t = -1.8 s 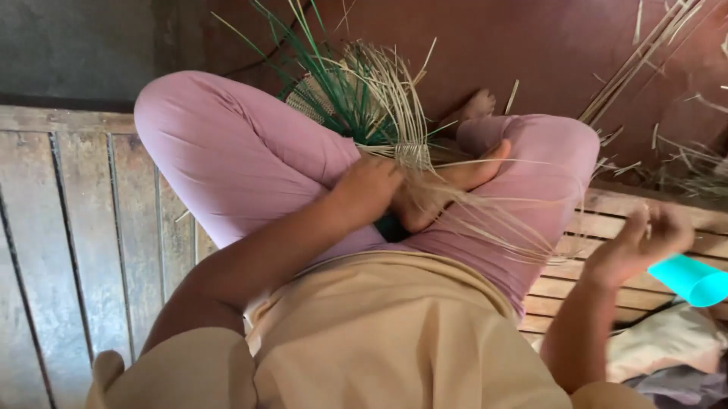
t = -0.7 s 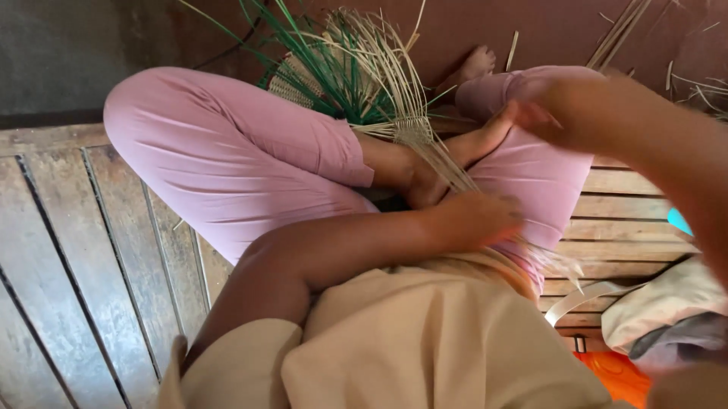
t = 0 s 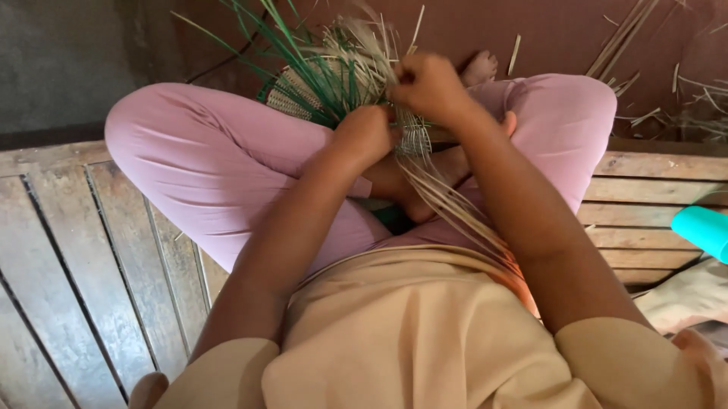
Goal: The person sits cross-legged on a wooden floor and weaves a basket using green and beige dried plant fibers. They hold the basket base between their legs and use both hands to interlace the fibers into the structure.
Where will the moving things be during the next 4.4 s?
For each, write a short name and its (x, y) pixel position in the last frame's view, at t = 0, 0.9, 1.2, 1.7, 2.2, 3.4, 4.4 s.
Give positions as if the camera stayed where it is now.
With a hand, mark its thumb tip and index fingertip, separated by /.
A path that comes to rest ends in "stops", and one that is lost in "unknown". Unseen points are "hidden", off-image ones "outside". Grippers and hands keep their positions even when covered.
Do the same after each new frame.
left hand: (398, 133)/(392, 129) (412, 126)/(405, 131) (409, 114)/(403, 136) (408, 115)/(397, 130) (421, 86)/(380, 83) (416, 133)/(409, 135) (416, 133)/(402, 135)
right hand: (396, 91)/(400, 88) (400, 90)/(403, 89) (423, 106)/(415, 113) (407, 118)/(415, 122) (427, 98)/(440, 109) (539, 56)/(560, 73) (435, 127)/(440, 120)

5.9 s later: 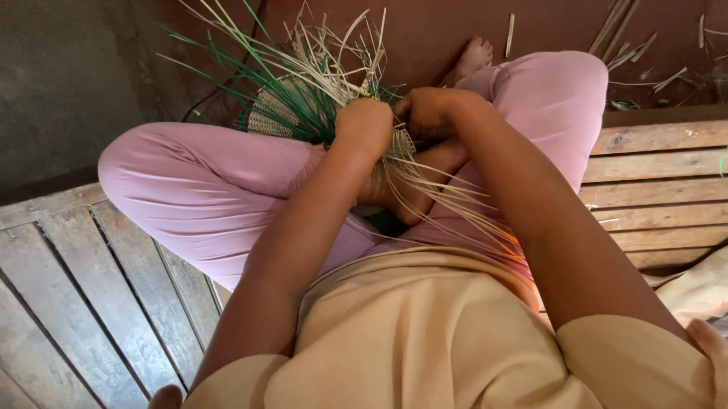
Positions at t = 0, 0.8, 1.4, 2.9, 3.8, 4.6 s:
left hand: (381, 120)/(378, 131) (385, 123)/(376, 127) (363, 124)/(374, 120) (384, 123)/(391, 122) (396, 139)/(408, 126) (379, 125)/(377, 128)
right hand: (411, 139)/(397, 134) (392, 124)/(393, 121) (412, 123)/(400, 121) (425, 114)/(430, 104) (466, 84)/(437, 61) (413, 123)/(397, 125)

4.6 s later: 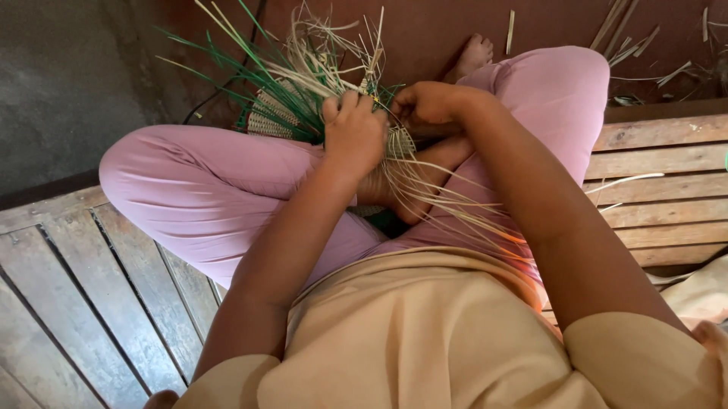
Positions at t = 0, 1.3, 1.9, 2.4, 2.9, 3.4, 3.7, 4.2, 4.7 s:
left hand: (378, 125)/(375, 128) (394, 133)/(402, 129) (403, 117)/(390, 135) (397, 129)/(387, 143) (383, 122)/(378, 140) (378, 124)/(380, 139) (379, 122)/(377, 140) (390, 123)/(384, 129) (399, 95)/(393, 104)
right hand: (412, 123)/(396, 125) (414, 123)/(408, 125) (434, 88)/(458, 67) (446, 47)/(444, 82) (439, 133)/(418, 117) (415, 126)/(393, 119) (409, 132)/(397, 127) (437, 65)/(439, 57) outside

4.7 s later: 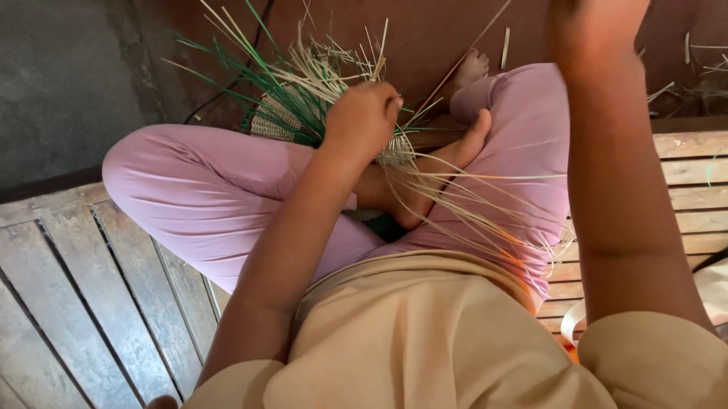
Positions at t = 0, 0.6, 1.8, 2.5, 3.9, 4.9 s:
left hand: (396, 99)/(391, 108) (359, 148)/(356, 150) (352, 160)/(379, 148) (368, 157)/(366, 149) (448, 149)/(449, 111) (239, 210)/(239, 212)
right hand: (518, 6)/outside (404, 99)/(397, 91) (446, 76)/(438, 63) (403, 129)/(401, 126) (401, 142)/(396, 133) (402, 128)/(404, 122)

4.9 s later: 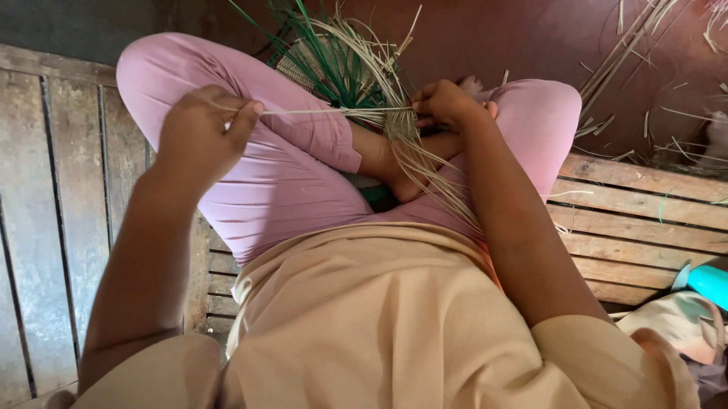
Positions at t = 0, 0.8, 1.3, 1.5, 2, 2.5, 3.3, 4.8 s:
left hand: (255, 109)/(253, 114) (118, 52)/(125, 39) (166, 144)/(166, 146) (173, 158)/(171, 160) (355, 89)/(362, 82) (386, 119)/(386, 121) (388, 118)/(385, 114) (382, 115)/(381, 127)
right hand: (410, 107)/(412, 104) (412, 110)/(409, 108) (408, 105)/(408, 108) (408, 106)/(408, 108) (409, 122)/(410, 113) (415, 111)/(412, 106) (397, 102)/(403, 112) (394, 101)/(393, 98)

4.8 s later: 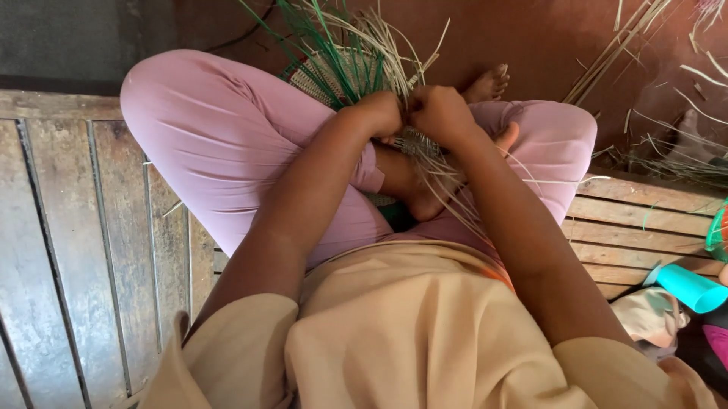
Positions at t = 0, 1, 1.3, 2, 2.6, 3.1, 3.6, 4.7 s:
right hand: (411, 113)/(409, 109) (408, 169)/(413, 168) (421, 99)/(416, 82) (429, 139)/(415, 127) (446, 120)/(428, 102) (420, 126)/(430, 116) (411, 117)/(428, 113) (414, 114)/(429, 107)

